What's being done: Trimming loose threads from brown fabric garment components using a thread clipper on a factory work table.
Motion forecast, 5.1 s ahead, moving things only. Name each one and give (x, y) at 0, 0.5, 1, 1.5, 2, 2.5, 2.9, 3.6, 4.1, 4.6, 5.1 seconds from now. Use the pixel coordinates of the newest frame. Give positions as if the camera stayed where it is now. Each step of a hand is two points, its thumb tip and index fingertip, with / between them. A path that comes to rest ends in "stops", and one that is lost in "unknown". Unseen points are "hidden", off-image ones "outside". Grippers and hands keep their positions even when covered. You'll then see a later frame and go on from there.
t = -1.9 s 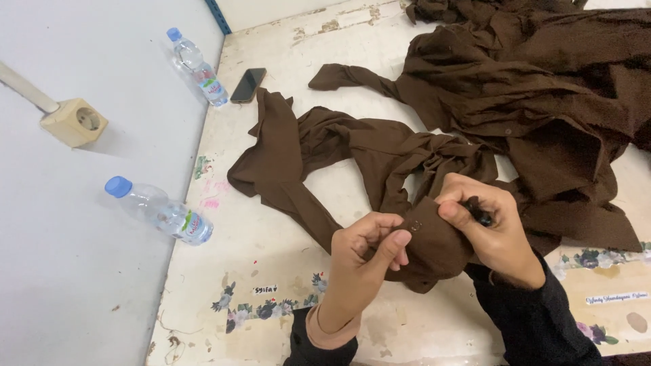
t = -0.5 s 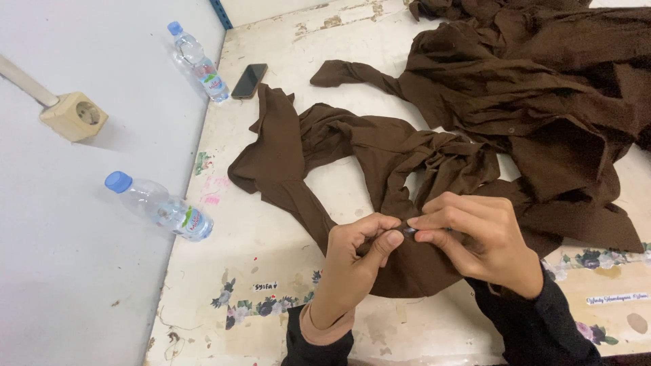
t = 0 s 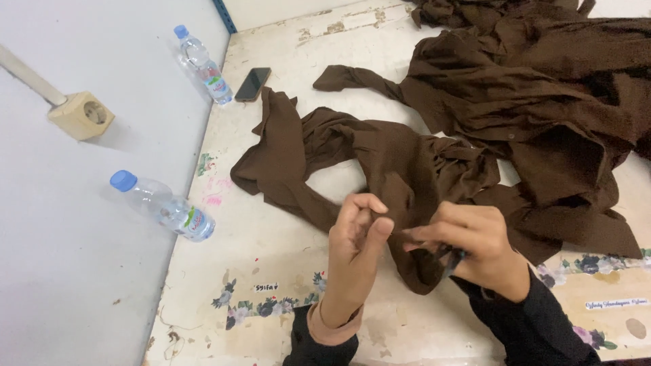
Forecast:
brown shirt: (395, 171) (396, 174) (397, 171) (389, 181) (387, 179) (381, 180) (381, 178) (384, 172) stops
black and teal thread clipper: (452, 258) (445, 199) (468, 189) (465, 181) (484, 165) (464, 204) (444, 241) (446, 216) (489, 194) (429, 231) (450, 227)
left hand: (384, 215)/(380, 217) (386, 220)/(362, 203) (376, 191)/(367, 177) (342, 213)/(361, 232) (358, 197)/(359, 198) (398, 229)/(399, 191) (401, 233)/(408, 218) (393, 218)/(373, 205) (400, 227)/(402, 231) (384, 228)/(385, 217) (383, 227)/(387, 220)
right hand: (409, 245)/(414, 238) (401, 203)/(424, 134) (428, 170)/(430, 194) (425, 173)/(422, 188) (449, 144)/(454, 148) (438, 150)/(439, 158) (403, 213)/(401, 209) (399, 210)/(400, 211) (442, 186)/(434, 199) (409, 233)/(420, 212) (438, 228)/(443, 211)

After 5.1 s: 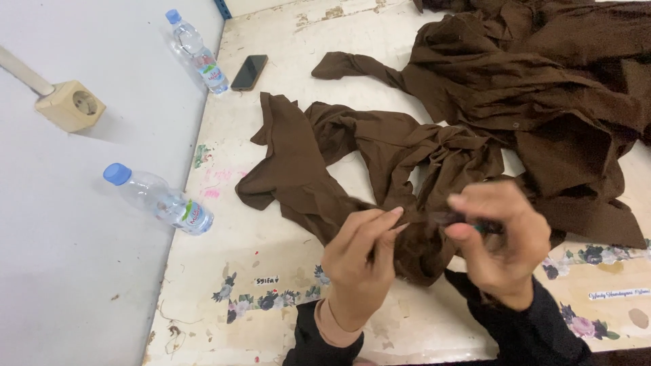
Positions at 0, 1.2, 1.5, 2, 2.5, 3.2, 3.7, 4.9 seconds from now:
black and teal thread clipper: (463, 221) (440, 186) (433, 165) (441, 159) (400, 194) (400, 214) (397, 252) (405, 232)
left hand: (392, 221)/(396, 214) (380, 220)/(393, 230) (363, 212)/(351, 196) (412, 201)/(394, 184) (359, 195)/(344, 189) (349, 215)/(335, 212) (363, 230)/(368, 224) (377, 233)/(363, 226)
right hand: (450, 222)/(455, 204) (416, 191)/(411, 153) (396, 158)/(412, 170) (410, 156)/(419, 156) (394, 191)/(389, 188) (400, 223)/(392, 209) (384, 243)/(378, 234) (386, 228)/(384, 226)

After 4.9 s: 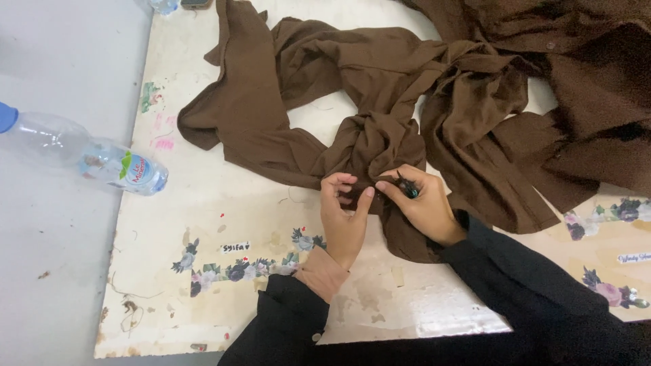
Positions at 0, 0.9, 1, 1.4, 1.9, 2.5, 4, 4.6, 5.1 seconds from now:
brown shirt: (381, 112) (387, 108) (384, 110) (392, 113) (390, 112) (390, 113) (405, 114) (390, 121) (397, 119)
black and teal thread clipper: (404, 186) (401, 187) (400, 188) (398, 188) (397, 189) (392, 196) (411, 197) (410, 197) (417, 192)
left hand: (367, 188)/(349, 180) (384, 203)/(375, 202) (383, 204)/(373, 202) (382, 205)/(372, 204) (378, 196)/(377, 196) (371, 196)/(361, 200) (382, 203)/(386, 184) (387, 201)/(381, 196) (381, 197)/(382, 201)
right hand: (378, 182)/(376, 179) (378, 186)/(376, 183) (376, 187)/(374, 183) (377, 189)/(376, 182) (384, 190)/(383, 181) (385, 199)/(381, 184) (389, 203)/(389, 199) (389, 197)/(384, 192) (387, 195)/(393, 197)

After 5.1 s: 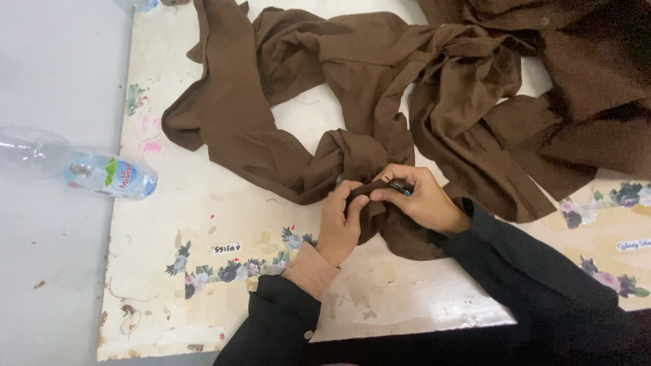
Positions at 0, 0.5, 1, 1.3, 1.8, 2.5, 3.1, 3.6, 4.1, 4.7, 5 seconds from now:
brown shirt: (376, 112) (374, 109) (375, 105) (376, 102) (378, 109) (371, 110) (371, 99) (354, 92) (379, 164) (375, 164) (382, 194)
black and teal thread clipper: (400, 187) (398, 193) (401, 190) (399, 190) (387, 203) (468, 200) (546, 162) (525, 175) (491, 188) (469, 196) outside
left hand: (365, 193)/(367, 196) (365, 191)/(364, 203) (368, 194)/(370, 202) (374, 204)/(372, 199) (367, 202)/(373, 185) (216, 188)/(199, 181) (199, 183)/(188, 203) (275, 184)/(254, 167) (120, 272)/(53, 299) (265, 267)/(244, 214) (169, 252)/(182, 244)
right hand: (369, 191)/(376, 193) (371, 199)/(374, 198) (373, 204)/(380, 199) (380, 197)/(381, 194) (374, 196)/(380, 191) (431, 222)/(422, 193) (501, 147)/(495, 127) (491, 154)/(489, 128) outside (464, 201)/(451, 185) outside

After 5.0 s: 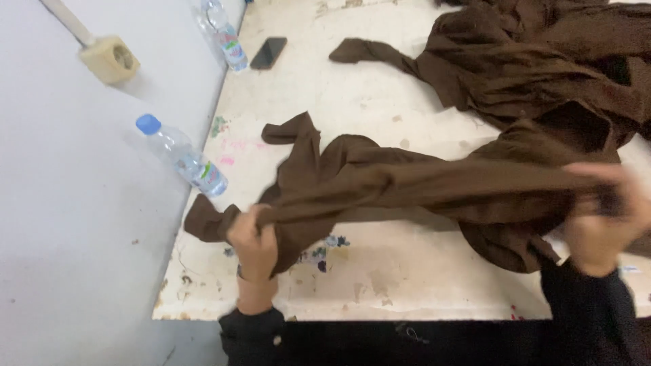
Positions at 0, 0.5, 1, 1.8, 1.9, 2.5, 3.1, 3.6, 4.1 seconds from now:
brown shirt: (417, 188) (417, 192) (402, 176) (403, 173) (403, 171) (402, 167) (395, 166) (384, 164) (381, 164)
black and teal thread clipper: (607, 199) (512, 166) (474, 188) (449, 210) (452, 207) (428, 212) (427, 213) (426, 206) (422, 212)
left hand: (264, 218)/(273, 214) (342, 188)/(334, 164) (326, 186)/(315, 159) (427, 210)/(418, 218) (428, 206)/(415, 206) (401, 201)/(386, 193) (410, 200)/(401, 193) (394, 216)/(393, 213) (395, 216)/(394, 203)
right hand: (589, 188)/(569, 170) (491, 150)/(489, 140) (458, 185)/(454, 175) (445, 207)/(434, 201) (438, 203)/(434, 199) (429, 212)/(420, 197) (421, 205)/(413, 206) (407, 210)/(417, 220) (413, 214)/(415, 202)

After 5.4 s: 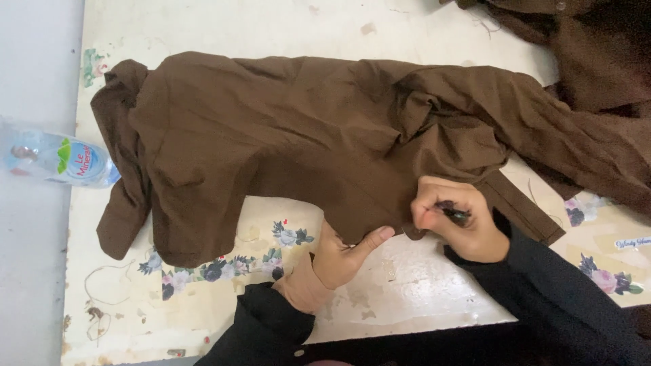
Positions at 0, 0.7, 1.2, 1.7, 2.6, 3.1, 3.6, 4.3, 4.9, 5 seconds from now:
black and teal thread clipper: (452, 212) (411, 212) (435, 240) (426, 241) (424, 224) (429, 225) (443, 237) (445, 221) (446, 213) (443, 214)
left hand: (388, 226)/(382, 197) (385, 224)/(378, 196) (387, 224)/(385, 201) (388, 228)/(383, 210) (386, 230)/(381, 228) (380, 226)/(376, 216) (377, 224)/(374, 205) (373, 211)/(379, 201) (371, 219)/(371, 190) (371, 219)/(373, 193)
right hand: (415, 213)/(414, 227) (406, 216)/(399, 208) (406, 220)/(404, 227) (409, 213)/(404, 221) (412, 222)/(410, 214) (419, 226)/(418, 216) (422, 243)/(420, 223) (412, 217)/(416, 210) (432, 223)/(439, 198) (430, 223)/(437, 205)

